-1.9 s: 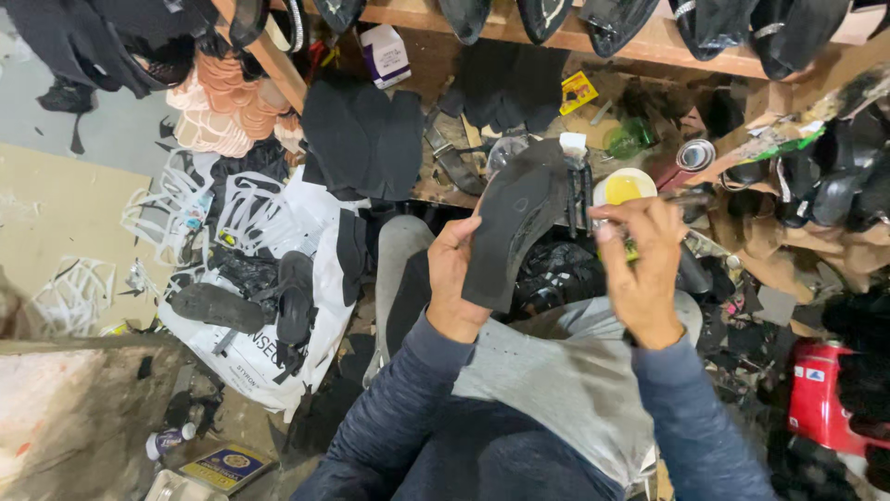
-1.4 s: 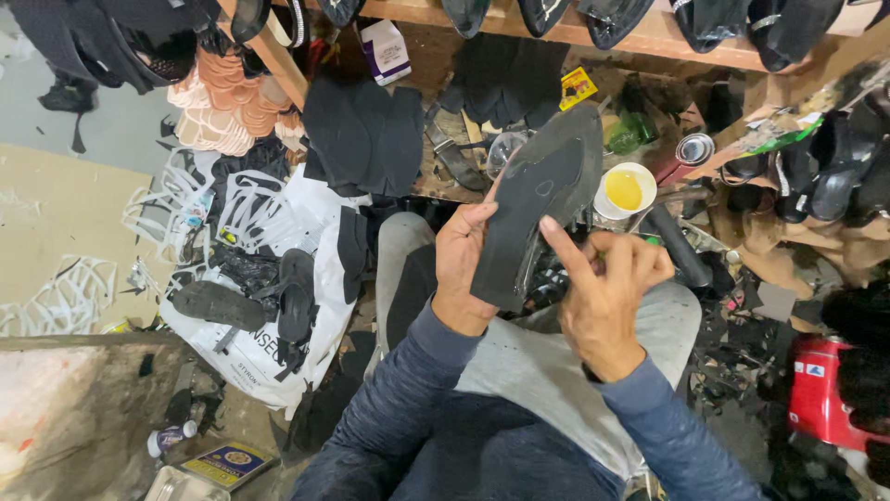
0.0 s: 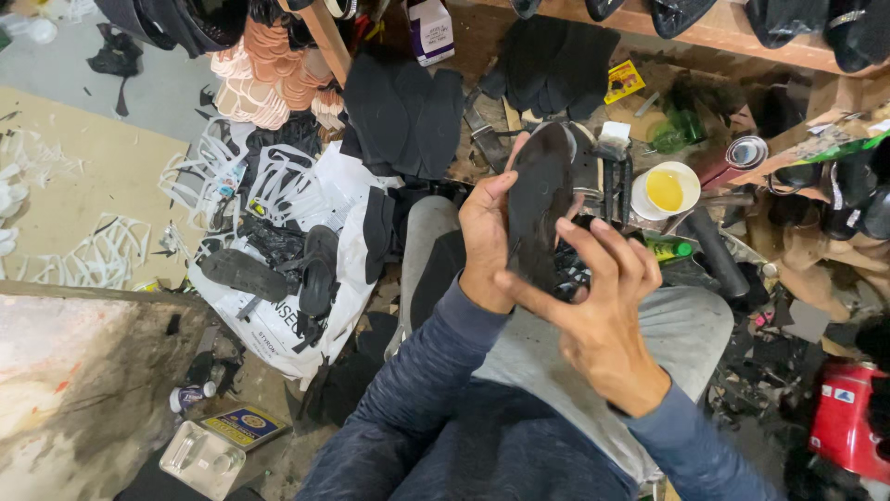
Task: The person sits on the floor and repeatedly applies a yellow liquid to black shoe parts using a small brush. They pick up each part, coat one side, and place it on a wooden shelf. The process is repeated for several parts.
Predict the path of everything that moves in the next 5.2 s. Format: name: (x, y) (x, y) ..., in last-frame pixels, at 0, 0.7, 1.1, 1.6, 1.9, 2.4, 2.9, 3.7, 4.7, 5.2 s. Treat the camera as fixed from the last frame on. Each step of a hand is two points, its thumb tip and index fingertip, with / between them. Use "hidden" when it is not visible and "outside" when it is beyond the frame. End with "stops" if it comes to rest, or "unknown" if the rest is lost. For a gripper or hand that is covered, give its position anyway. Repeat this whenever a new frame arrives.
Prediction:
black shoe sole: (538, 206) (536, 258) (538, 252) (527, 244) (547, 241) (542, 223) (538, 236) (490, 217) outside outside
left hand: (506, 174)/(531, 131) (513, 217)/(580, 195) (499, 215)/(571, 186) (485, 212)/(559, 166) (499, 217)/(575, 169) (490, 191)/(558, 151) (487, 184)/(561, 162) (437, 175)/(517, 171) outside outside
right hand: (586, 298)/(500, 276) (633, 233)/(672, 141) (614, 242)/(625, 188) (595, 282)/(573, 249) (606, 271)/(578, 225) (575, 305)/(527, 249) (579, 285)/(527, 236) (614, 275)/(577, 229) (657, 309)/(686, 271) (659, 312)/(692, 279)

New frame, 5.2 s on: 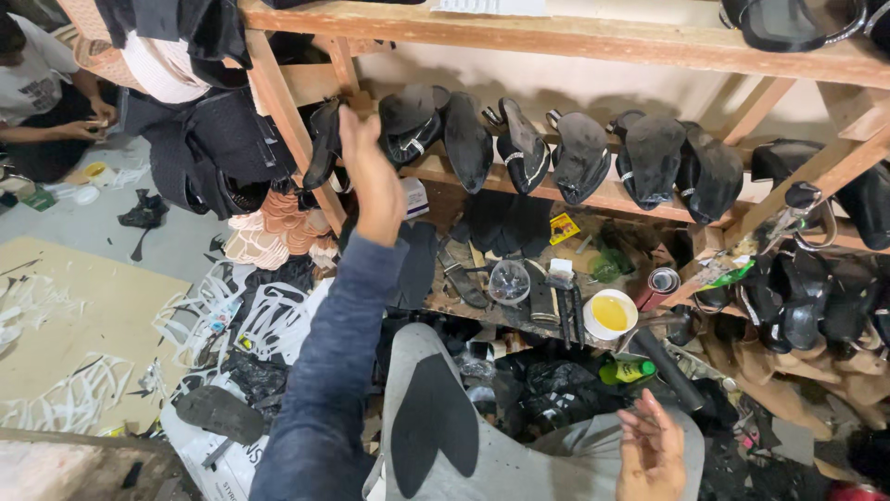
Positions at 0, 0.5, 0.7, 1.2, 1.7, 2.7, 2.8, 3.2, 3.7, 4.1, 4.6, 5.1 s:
black shoe sole: (451, 413) (451, 413) (451, 413) (444, 406) (501, 391) (464, 406) (468, 398) (505, 377) (506, 355) (514, 337) (514, 324) (523, 329)
black shoe sole: (413, 436) (412, 429) (414, 438) (395, 423) (418, 442) (427, 396) stops
left hand: (371, 117)/(346, 97) (429, 453)/(394, 405) (414, 424)/(400, 405) (388, 410)/(397, 389) (411, 441)/(398, 413) (442, 376)/(481, 354) (445, 366)/(487, 348) (466, 353)/(531, 315) (471, 335)/(527, 290) (480, 318)/(527, 274) (491, 297)/(522, 259) (503, 300)/(530, 278)
right hand: (629, 434)/(650, 398) (557, 409)/(561, 368) (541, 418)/(541, 371) (440, 440)/(481, 369) (521, 398)/(569, 357) (603, 323)/(624, 328) (610, 323)/(623, 328) (593, 379)/(576, 330) (557, 420)/(533, 384) (568, 411)/(536, 359) (569, 426)/(535, 382) (580, 399)/(536, 358)

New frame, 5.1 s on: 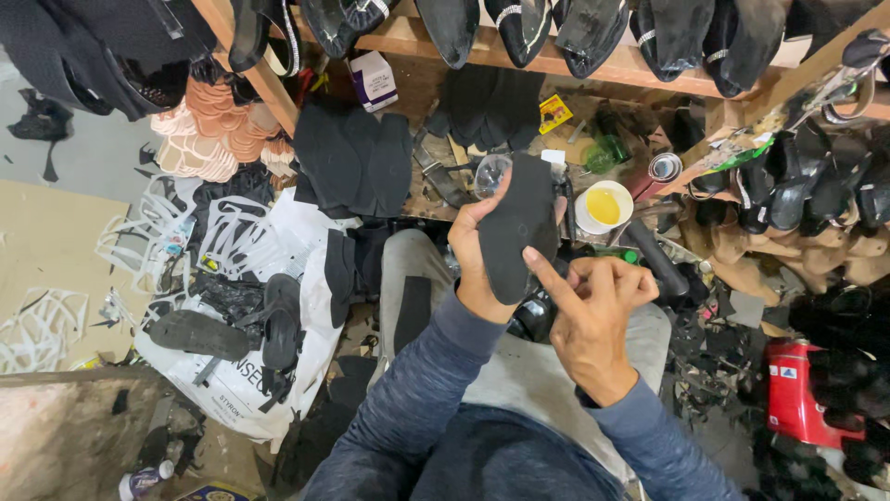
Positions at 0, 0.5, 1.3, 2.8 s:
black shoe sole: (517, 227) (507, 220) (475, 285) (498, 270)
left hand: (490, 195)/(520, 167) (474, 197)/(490, 150) (430, 260)/(490, 245) (444, 273)/(483, 240)
right hand: (574, 295)/(529, 257) (556, 321)/(517, 267) (578, 214)/(598, 209) (553, 299)/(524, 264)

